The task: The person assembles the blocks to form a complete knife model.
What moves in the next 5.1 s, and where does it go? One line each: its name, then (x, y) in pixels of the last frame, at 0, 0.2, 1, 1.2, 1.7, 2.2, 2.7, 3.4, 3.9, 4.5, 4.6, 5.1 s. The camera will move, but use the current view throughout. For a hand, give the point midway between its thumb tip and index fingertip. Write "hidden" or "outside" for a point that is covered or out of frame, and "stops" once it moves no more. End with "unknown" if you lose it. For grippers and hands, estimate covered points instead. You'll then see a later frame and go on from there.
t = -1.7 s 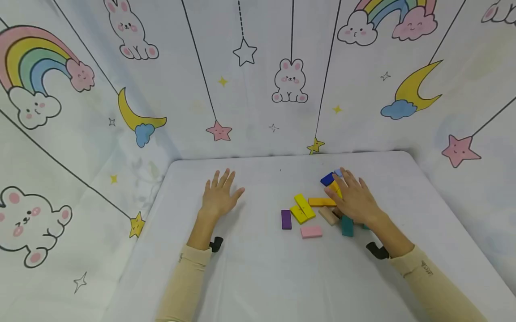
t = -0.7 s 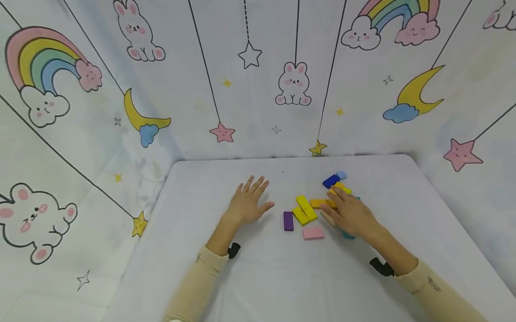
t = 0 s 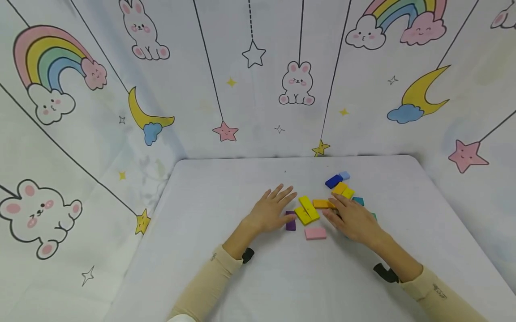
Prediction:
long yellow block: (309, 208) (309, 208) (309, 208) (310, 208) (309, 208) (307, 207) (304, 206) (286, 199) (276, 196) (269, 194) (269, 193) (265, 189)
orange block: (324, 204) (324, 204) (324, 204) (324, 204) (324, 204) (324, 203) (323, 203) (320, 201) (317, 199) (310, 196) (309, 195) (302, 193)
left hand: (297, 205) (303, 209) (314, 224) (315, 226) (316, 225) (316, 224) (313, 222) (298, 212) (287, 204) (282, 199) (281, 198) (277, 194)
right hand: (329, 206) (330, 207) (328, 213) (328, 212) (328, 213) (327, 213) (326, 212) (323, 209) (318, 209) (312, 206) (311, 206) (304, 203)

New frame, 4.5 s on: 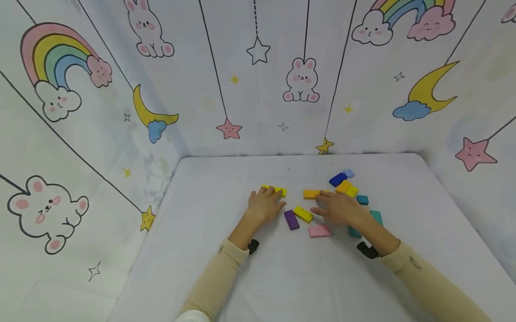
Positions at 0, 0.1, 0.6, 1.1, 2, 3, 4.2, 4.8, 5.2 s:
long yellow block: (273, 191) (273, 190) (268, 187) (264, 184) (260, 182) stops
orange block: (314, 194) (313, 193) (306, 191) (299, 188) (287, 183) hidden (279, 180) stops
left hand: (286, 197) (285, 196) (281, 192) (276, 189) (273, 187) (269, 185) (270, 185) (271, 185) (279, 187)
right hand: (316, 205) (315, 204) (308, 201) (300, 197) (287, 192) unknown

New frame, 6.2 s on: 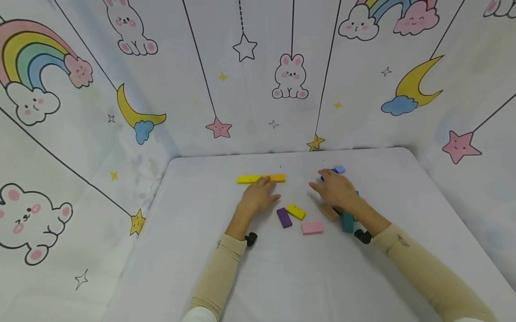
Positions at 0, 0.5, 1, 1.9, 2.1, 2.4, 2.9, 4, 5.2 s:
dark blue block: (330, 173) (330, 173) (329, 175) (319, 176) (316, 176) (313, 177) hidden (296, 178) (292, 177)
right hand: (317, 179) (326, 182) (327, 184) (318, 187) (315, 187) (311, 188) unknown

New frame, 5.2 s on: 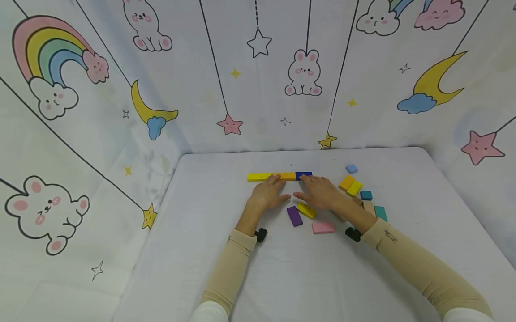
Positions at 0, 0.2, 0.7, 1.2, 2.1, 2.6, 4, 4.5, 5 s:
short yellow block: (306, 210) (306, 210) (306, 210) (306, 210) (305, 209) (306, 208) (314, 200) (318, 196) (321, 191)
right hand: (300, 186) (300, 186) (302, 187) (303, 196) (299, 221) (302, 223) (307, 216) (311, 211) (314, 206)

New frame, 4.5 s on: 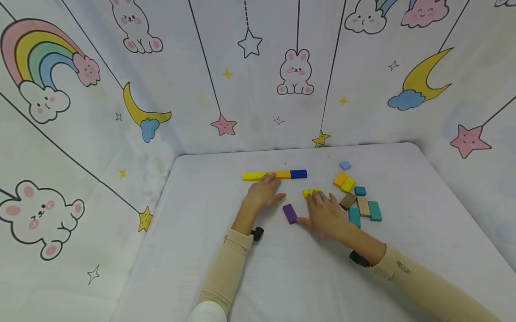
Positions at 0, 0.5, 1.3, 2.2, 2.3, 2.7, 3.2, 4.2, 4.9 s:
short yellow block: (313, 193) (316, 189) (317, 183) (316, 176) stops
right hand: (305, 209) (308, 204) (311, 196) (309, 187) (309, 187) (309, 185) (308, 185) (314, 183) (329, 185)

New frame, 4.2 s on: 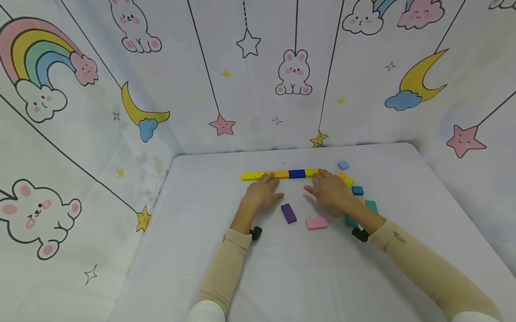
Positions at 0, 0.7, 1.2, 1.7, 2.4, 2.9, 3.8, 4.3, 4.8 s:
short orange-yellow block: (342, 176) (339, 178) (337, 180) (338, 180) (336, 178) (334, 177) (331, 174) stops
right hand: (312, 182) (327, 185) (337, 186) (340, 189) (336, 188) (334, 187) (329, 185) (327, 183) (326, 182)

